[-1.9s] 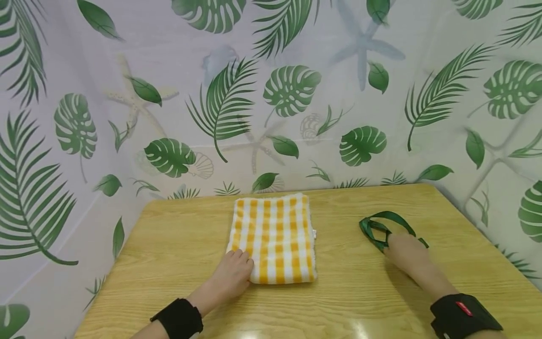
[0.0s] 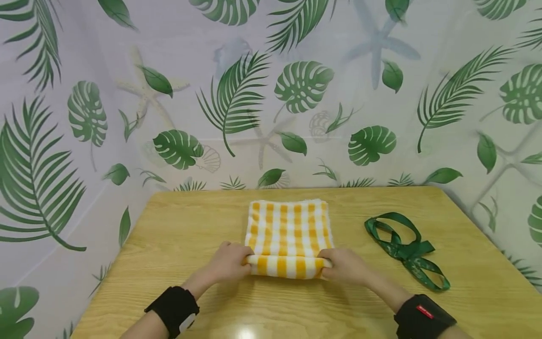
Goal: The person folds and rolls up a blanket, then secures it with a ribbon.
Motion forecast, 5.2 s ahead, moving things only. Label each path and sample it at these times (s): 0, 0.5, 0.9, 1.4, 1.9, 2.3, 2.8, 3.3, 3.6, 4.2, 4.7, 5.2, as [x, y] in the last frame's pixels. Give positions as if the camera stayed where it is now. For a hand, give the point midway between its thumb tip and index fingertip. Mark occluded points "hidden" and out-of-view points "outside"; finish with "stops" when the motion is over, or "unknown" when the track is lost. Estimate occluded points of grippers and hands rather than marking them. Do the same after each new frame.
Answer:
yellow and white checked blanket: [289, 240] [291, 239] [289, 238] [291, 239] [290, 238] [290, 241] [290, 253] [288, 250] stops
left hand: [261, 255] [262, 239] [266, 238] [268, 253] [265, 247] [264, 243] [263, 235] [262, 224] [266, 235] [259, 231] [258, 217] [275, 250]
right hand: [324, 260] [332, 246] [326, 241] [323, 252] [325, 250] [328, 246] [327, 240] [326, 230] [323, 241] stops

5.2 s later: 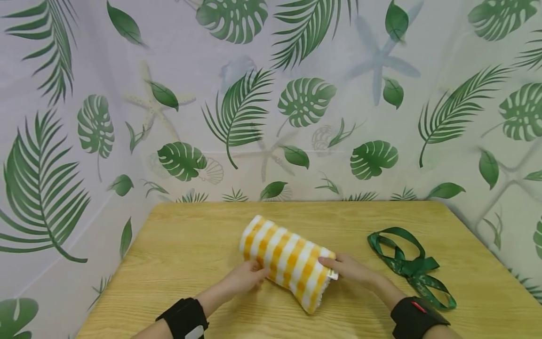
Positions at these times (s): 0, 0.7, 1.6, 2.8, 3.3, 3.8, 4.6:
yellow and white checked blanket: [287, 262] [288, 272] [290, 273] [258, 272] stops
green ribbon: [412, 266] [412, 266] [412, 266] [412, 266] [403, 261] [400, 261] [390, 261]
left hand: [277, 263] [283, 273] [281, 250] [259, 269] stops
right hand: [322, 255] [311, 279] [312, 258] [392, 245] [410, 265] unknown

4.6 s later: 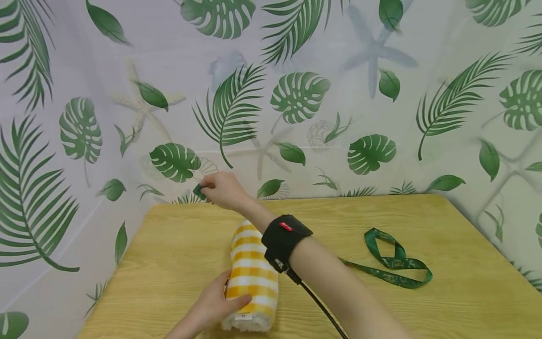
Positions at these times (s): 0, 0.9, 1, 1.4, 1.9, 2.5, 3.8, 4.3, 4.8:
green ribbon: [385, 268] [335, 262] [335, 262] [335, 262] [349, 266] [336, 260] [301, 247] [299, 244] [305, 246]
left hand: [254, 272] [248, 265] [241, 259] [215, 236] [212, 243] [190, 241] [152, 253] [148, 257] [176, 248]
right hand: [217, 190] [282, 205] [299, 211] [368, 257] [393, 277] [403, 269] [429, 260] unknown

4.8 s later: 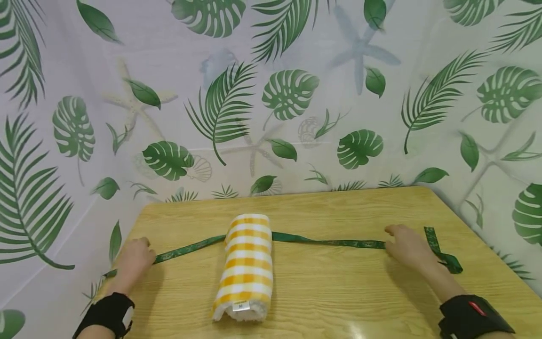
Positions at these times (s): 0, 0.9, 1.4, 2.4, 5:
yellow and white checked blanket: [246, 266] [252, 267] [276, 238] [281, 237] [278, 263]
green ribbon: [296, 238] [296, 238] [296, 238] [296, 238] [320, 264]
left hand: [171, 245] [253, 253] [273, 228] [276, 220] [141, 268]
right hand: [382, 232] [276, 252] [298, 227] [305, 226] unknown

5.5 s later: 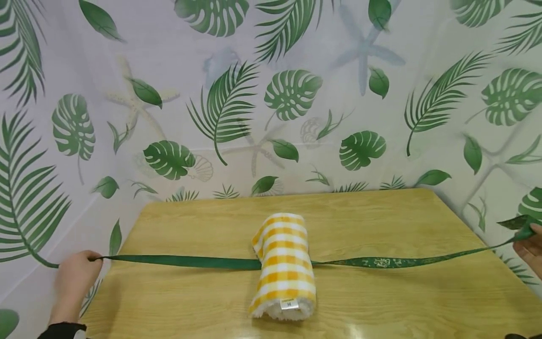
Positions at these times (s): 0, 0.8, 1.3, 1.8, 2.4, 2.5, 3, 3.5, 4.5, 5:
green ribbon: [318, 264] [320, 265] [246, 265] [239, 264] [271, 233] [272, 232] [274, 232] [282, 234] stops
left hand: [123, 252] [128, 241] [138, 245] [155, 253] [166, 230] [173, 223] [213, 179] [285, 147] [330, 163] [316, 173]

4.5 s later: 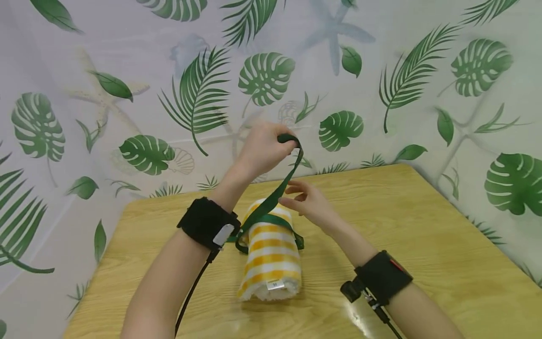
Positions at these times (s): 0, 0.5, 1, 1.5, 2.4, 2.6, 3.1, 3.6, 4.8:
green ribbon: [264, 218] [267, 219] [272, 218] [275, 216] [286, 211] [288, 211] [296, 223] [295, 222] [291, 225]
left hand: [303, 145] [291, 157] [256, 197] [275, 232] [282, 213] [285, 212] [293, 226] [297, 215] [297, 207]
right hand: [291, 188] [313, 186] [350, 185] [354, 168] [353, 161] [360, 164] [376, 161] [367, 169] [310, 214]

